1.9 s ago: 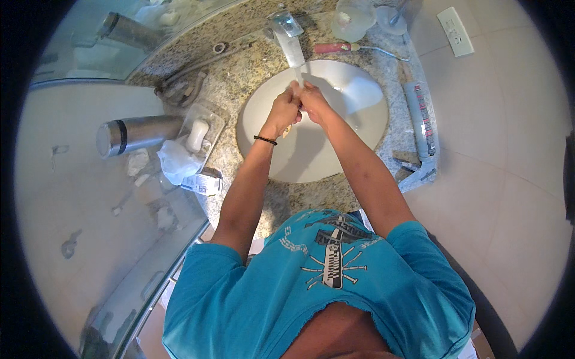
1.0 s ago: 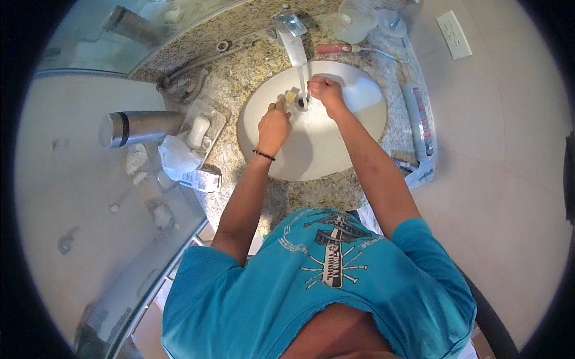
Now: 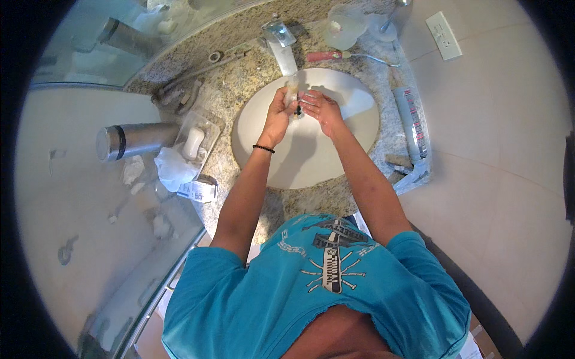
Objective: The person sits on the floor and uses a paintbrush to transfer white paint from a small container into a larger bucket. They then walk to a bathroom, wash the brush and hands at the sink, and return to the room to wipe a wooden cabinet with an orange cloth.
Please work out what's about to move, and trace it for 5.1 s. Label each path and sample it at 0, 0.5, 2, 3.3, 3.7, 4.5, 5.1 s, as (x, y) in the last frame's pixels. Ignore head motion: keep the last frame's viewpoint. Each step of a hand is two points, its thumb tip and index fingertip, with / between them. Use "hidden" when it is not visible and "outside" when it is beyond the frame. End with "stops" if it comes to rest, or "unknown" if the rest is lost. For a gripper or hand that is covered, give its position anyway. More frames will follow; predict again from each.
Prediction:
small paintbrush: (291, 95) (333, 68) (334, 16) hidden hidden hidden hidden
left hand: (296, 102)/(295, 90) (320, 83)/(313, 71) (276, 54)/(261, 37) (384, 230)/(378, 219) (363, 232)/(363, 224) (374, 332)/(379, 328) (421, 338)/(423, 334)
right hand: (316, 93)/(309, 92) (314, 96)/(305, 95) (310, 106)/(312, 91) (360, 310)/(364, 304) (300, 309)/(301, 310) (302, 303)/(301, 300) (303, 313)/(302, 310)

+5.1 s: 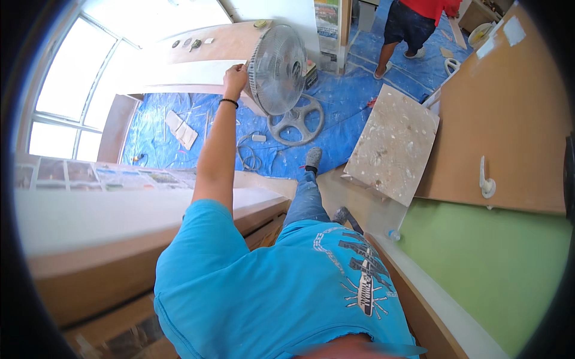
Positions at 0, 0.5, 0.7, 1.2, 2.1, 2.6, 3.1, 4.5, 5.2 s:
gray pedestal fan: (275, 71) (277, 88) (278, 91) (282, 89) (274, 90) (265, 94) (266, 93) hidden hidden
left hand: (245, 66)/(242, 68) (259, 54)/(259, 60) (264, 50)/(264, 60) (286, 30)/(275, 41) (285, 53)/(276, 49) (269, 58)/(262, 53) (270, 64)/(267, 60) outside outside
right hand: (374, 265)/(375, 262) (362, 251)/(362, 252) (353, 253)/(354, 253) (356, 236)/(355, 237) (349, 232)/(348, 235) (354, 212)/(353, 214) (355, 213)/(354, 215) outside (444, 16)/(446, 18)

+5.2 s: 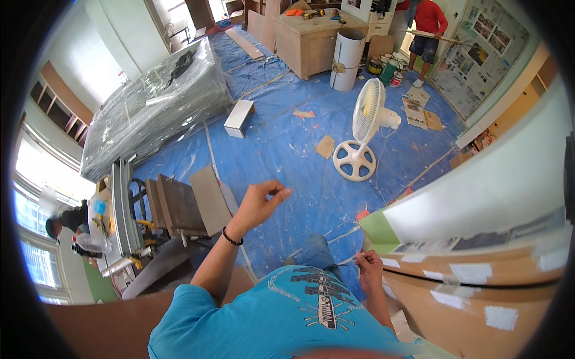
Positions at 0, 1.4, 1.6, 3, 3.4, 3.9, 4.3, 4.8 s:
orange cloth: (294, 13) (294, 13) (294, 13) (255, 0) outside outside (259, 0) outside
left hand: (288, 189)/(283, 194) (240, 45)/(240, 47) (241, 61)/(240, 63) outside outside outside outside outside
right hand: (359, 255)/(363, 254) (311, 66)/(316, 67) (298, 41)/(301, 42) outside outside outside outside outside

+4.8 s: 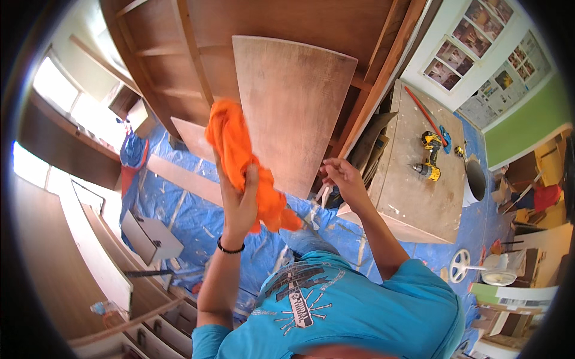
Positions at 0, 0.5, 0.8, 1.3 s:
orange cloth: (243, 166) (301, 55) (307, 63) (273, 58)
left hand: (252, 166)/(229, 144) (332, 50)/(324, 29) (331, 45)/(323, 41) (286, 26)/(288, 25)
right hand: (327, 168)/(324, 164) (322, 143)/(321, 142) (352, 96)/(349, 94) (291, 54)/(289, 53)

